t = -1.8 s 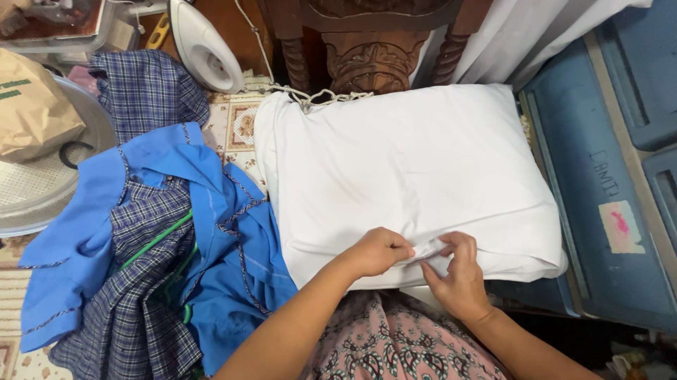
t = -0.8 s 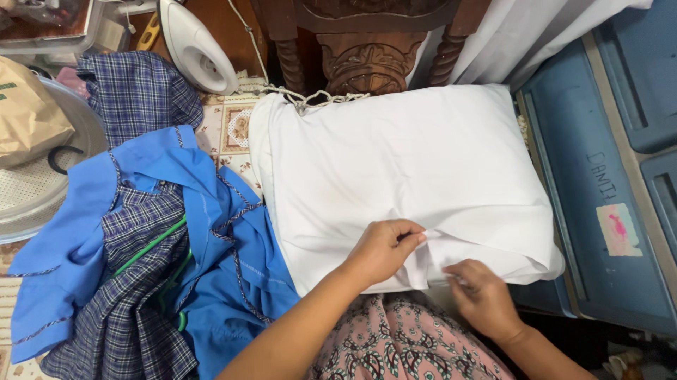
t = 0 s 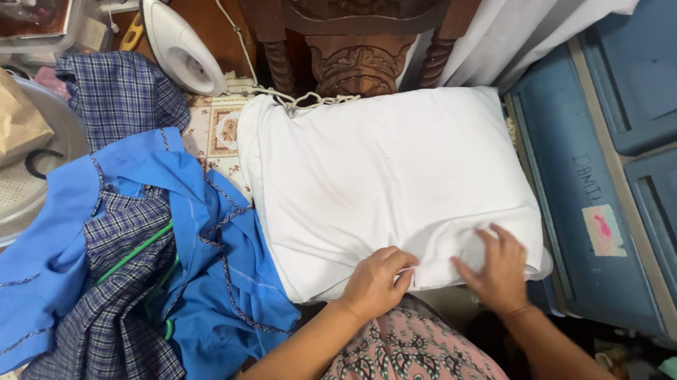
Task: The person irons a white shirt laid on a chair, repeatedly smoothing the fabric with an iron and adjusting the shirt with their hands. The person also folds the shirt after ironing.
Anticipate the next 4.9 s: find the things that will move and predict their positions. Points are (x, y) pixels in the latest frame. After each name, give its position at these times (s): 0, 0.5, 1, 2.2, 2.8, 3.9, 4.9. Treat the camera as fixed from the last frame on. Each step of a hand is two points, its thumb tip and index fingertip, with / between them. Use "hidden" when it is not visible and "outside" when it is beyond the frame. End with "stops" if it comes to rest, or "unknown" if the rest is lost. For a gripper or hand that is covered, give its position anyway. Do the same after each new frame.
white shirt: (394, 190) (397, 196) (404, 202) (384, 188) (393, 192) stops
white corded iron: (183, 53) (183, 53) (183, 53) (183, 53) (196, 59) (397, 185) (331, 153)
left hand: (410, 272)/(414, 261) (305, 294)/(303, 289) (263, 323)/(260, 313) (300, 214)/(280, 191) (346, 221)/(315, 188) (327, 217)/(293, 188) (325, 220)/(290, 190)
right hand: (455, 258)/(479, 228) (529, 256)/(534, 244) (573, 273)/(570, 258) (435, 158)/(447, 125) (207, 84)/(218, 60) (395, 196)/(404, 178) (313, 154)/(330, 143)

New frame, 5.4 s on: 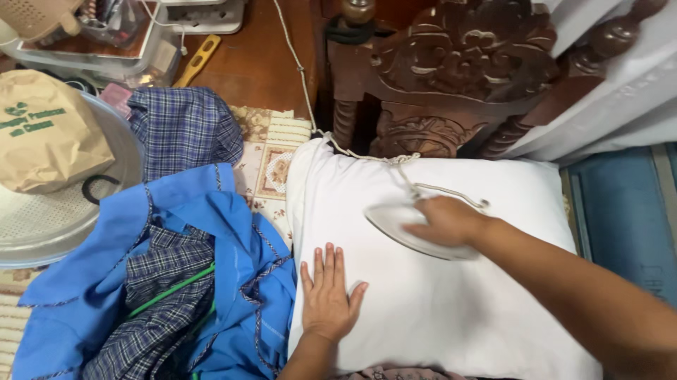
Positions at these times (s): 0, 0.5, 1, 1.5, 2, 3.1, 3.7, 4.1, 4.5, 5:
white corded iron: (423, 229) (426, 288) (446, 308) (486, 225) (479, 229) (508, 295) (531, 261) (510, 245) (421, 228) (378, 238)
left hand: (364, 283)/(335, 249) (350, 278)/(336, 247) (349, 277)/(334, 246) (351, 279)/(335, 249) (350, 279)/(334, 249) (350, 278)/(334, 248) (424, 296)/(403, 254) (431, 299)/(407, 254) (375, 312)/(346, 271) (356, 323)/(343, 290)
right hand: (406, 228)/(419, 215) (410, 295)/(428, 284) (428, 323)/(442, 308) (459, 214)/(477, 210) (448, 224)/(458, 210) (483, 301)/(492, 286) (498, 249)/(513, 240) (481, 240)/(491, 219) (391, 226)/(406, 215) (369, 214)/(366, 219)

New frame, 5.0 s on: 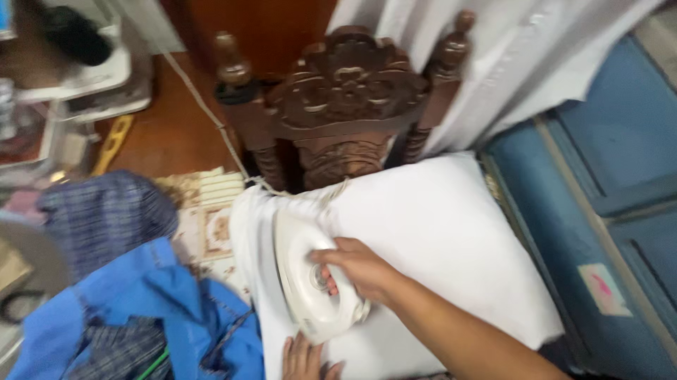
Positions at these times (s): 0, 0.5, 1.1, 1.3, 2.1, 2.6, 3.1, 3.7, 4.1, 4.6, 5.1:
white corded iron: (317, 280) (440, 237) (406, 242) (409, 216) (445, 265) (436, 246) (398, 239) (401, 247) (421, 273) (405, 256) (342, 217)
left hand: (341, 360)/(320, 331) (354, 339)/(333, 306) (357, 332)/(334, 298) (354, 330)/(332, 297) (355, 328)/(334, 292) (361, 331)/(340, 293) (358, 358)/(326, 327) outside/(312, 361) (272, 379)/(254, 366) (282, 344)/(263, 338) (283, 346)/(261, 336)
right hand: (313, 254)/(314, 258) (470, 216)/(461, 217) (412, 212)/(407, 225) (414, 183)/(409, 198) (441, 237)/(440, 253) (421, 218)/(424, 235) (385, 210)/(388, 221) (389, 214)/(393, 225) (411, 244)/(415, 256) (403, 229)/(407, 241) (345, 206)/(365, 208)

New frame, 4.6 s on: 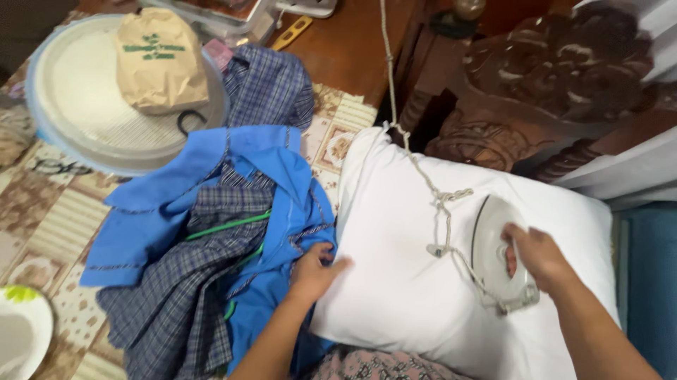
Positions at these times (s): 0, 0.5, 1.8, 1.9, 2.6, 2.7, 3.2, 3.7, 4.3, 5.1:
white shirt: (460, 269) (460, 269) (456, 271) (461, 274) (464, 276) (467, 274) (467, 274) (421, 227) (464, 179) (444, 262)
white corded iron: (501, 253) (489, 174) (342, 58) stops
left hand: (345, 261)/(328, 249) (345, 262)/(328, 245) (369, 234)/(348, 207) (377, 229)/(354, 207) (382, 233)/(362, 219) (386, 231)/(365, 215) (370, 191)/(359, 186) (307, 154)/(312, 158) (330, 139)/(342, 144) (358, 157)/(335, 146)
right hand: (509, 229)/(505, 243) (491, 169)/(504, 183) (580, 258)/(613, 275) (592, 283)/(601, 312) (596, 284)/(599, 311) (593, 284)/(613, 314) (609, 309)/(617, 320) (584, 253)/(563, 253) outside/(662, 218) (587, 222)/(601, 231)

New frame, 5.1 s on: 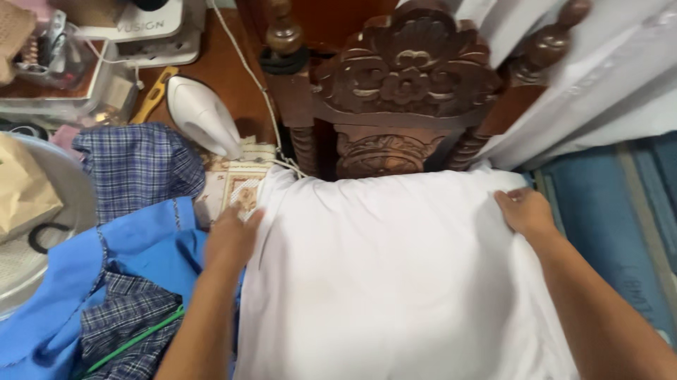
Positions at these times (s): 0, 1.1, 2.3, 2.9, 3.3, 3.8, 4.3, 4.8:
white shirt: (391, 274) (366, 258) (373, 289) (372, 281) (373, 283) (377, 287) (376, 288) (374, 292)
left hand: (258, 214)/(234, 208) (215, 182)/(186, 175) (397, 340)/(396, 338) (397, 339)/(391, 342) (400, 345)/(396, 346) (401, 339)/(397, 338) (399, 337)/(396, 338) (406, 366)/(399, 357)
right hand: (497, 196)/(512, 198) (487, 155)/(499, 152) outside/(432, 369) (474, 356)/(475, 330) (546, 345)/(544, 331) outside/(414, 376) outside/(414, 374) outside/(433, 379)

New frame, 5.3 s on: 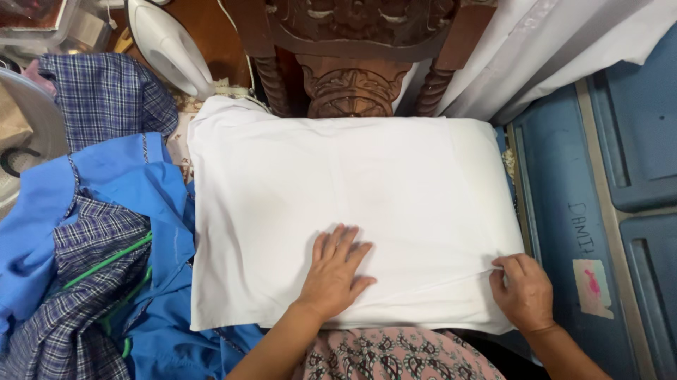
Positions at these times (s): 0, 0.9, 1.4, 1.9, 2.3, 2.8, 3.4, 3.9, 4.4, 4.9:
white shirt: (338, 213) (327, 198) stops
white corded iron: (170, 51) (170, 51) (158, 33) (235, 77) (335, 134) (453, 171) (393, 168) (356, 172) (347, 180) (412, 170)
left hand: (373, 280)/(366, 247) (328, 245)/(330, 223) (334, 243)/(334, 224) (332, 259)/(324, 221) (311, 240)/(289, 208) (309, 240)/(285, 208) (308, 241)/(285, 209) (310, 241)/(287, 209) (313, 239)/(291, 208) (317, 227)/(294, 195)
right hand: (498, 270)/(497, 264) (293, 147)/(294, 120) (198, 50)/(202, 37) unknown

